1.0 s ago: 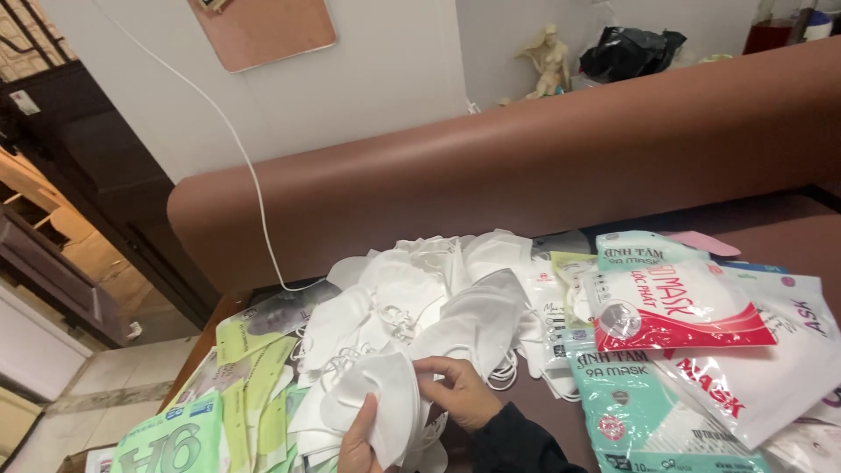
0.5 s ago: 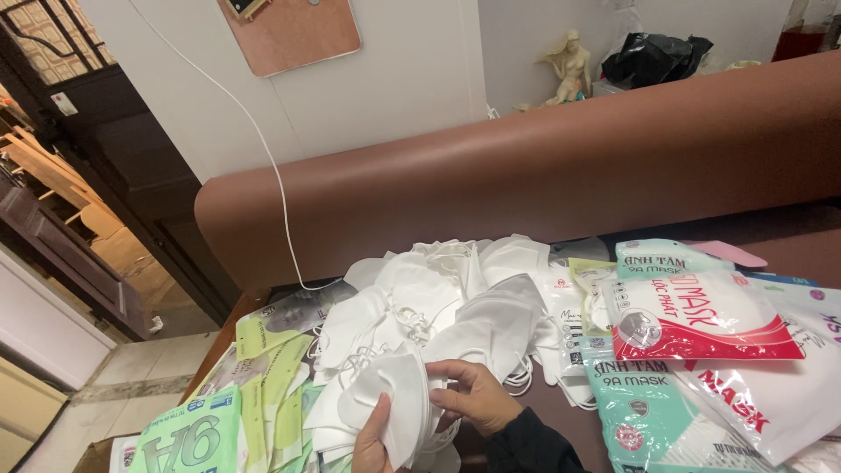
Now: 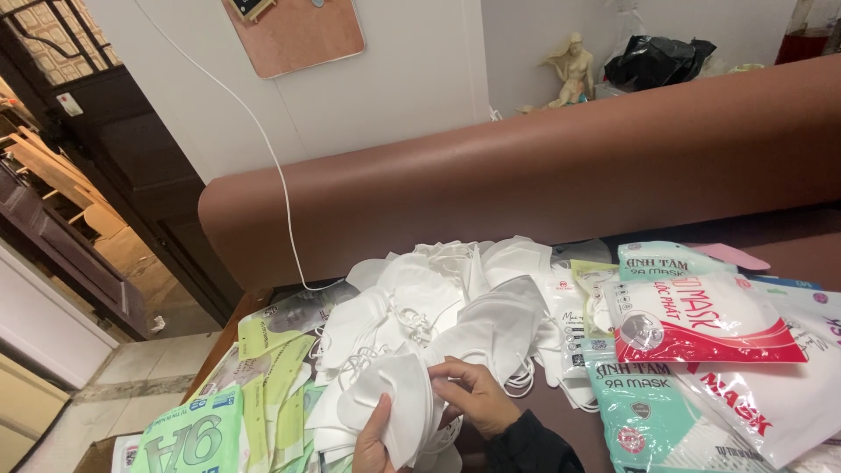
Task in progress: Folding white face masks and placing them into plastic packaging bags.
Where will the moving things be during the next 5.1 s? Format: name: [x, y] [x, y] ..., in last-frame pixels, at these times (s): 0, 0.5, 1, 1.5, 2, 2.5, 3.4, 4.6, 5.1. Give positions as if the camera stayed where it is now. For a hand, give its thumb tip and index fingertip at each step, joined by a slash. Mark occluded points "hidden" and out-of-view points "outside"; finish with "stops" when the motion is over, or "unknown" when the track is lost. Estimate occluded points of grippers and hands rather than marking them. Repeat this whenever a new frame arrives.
stack of white face masks: [392, 401] [393, 400] [392, 402] [392, 401] [394, 400] [394, 401] [394, 399] [424, 393] [423, 388]
green 9A packaging bag: [192, 436] [192, 436] [192, 436] [192, 436] [192, 436] [192, 436] [192, 436] [192, 436] [182, 464]
left hand: [386, 395]/[420, 381] [388, 395]/[421, 382] [387, 397]/[416, 382] [388, 396]/[417, 381] [387, 396]/[421, 380] [388, 395]/[421, 381] [388, 394]/[411, 379] [348, 406]/[328, 394] outside
right hand: [432, 381]/[419, 378] [433, 394]/[428, 343] [432, 383]/[422, 368] [432, 388]/[421, 372] [431, 392]/[422, 355] [431, 391]/[423, 354] [427, 402]/[418, 374] [445, 391]/[446, 367] [444, 386]/[446, 368]

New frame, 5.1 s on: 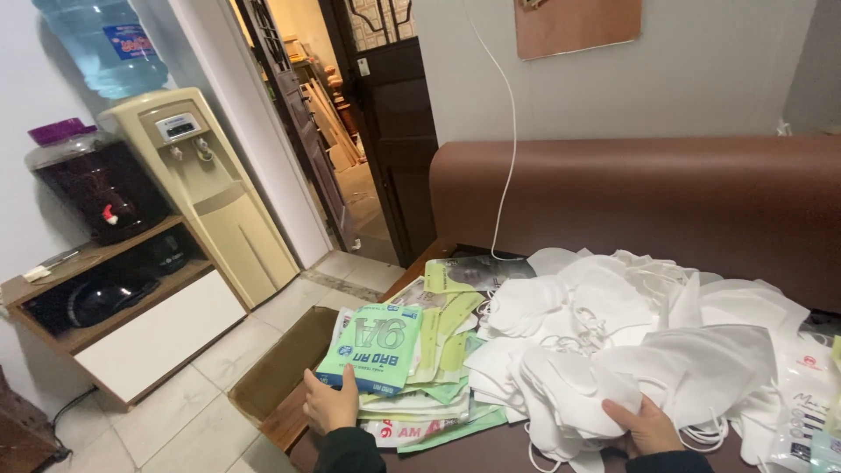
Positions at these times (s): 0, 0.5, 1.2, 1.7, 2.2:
stack of white face masks: [578, 390] [582, 385] [643, 359] [670, 364] [671, 361]
green 9A packaging bag: [373, 347] [392, 337] [452, 338] [499, 339] [499, 339]
clear bag with red 9A MASK lettering: hidden hidden [467, 336] [541, 420] [562, 425]
left hand: [346, 364]/[307, 371] [343, 359]/[336, 348] [492, 400]/[499, 390] outside [512, 392]/[505, 377]
right hand: [605, 400]/[610, 385] [607, 396]/[612, 379] [650, 388]/[663, 365] [664, 391]/[685, 374] [662, 391]/[684, 379]

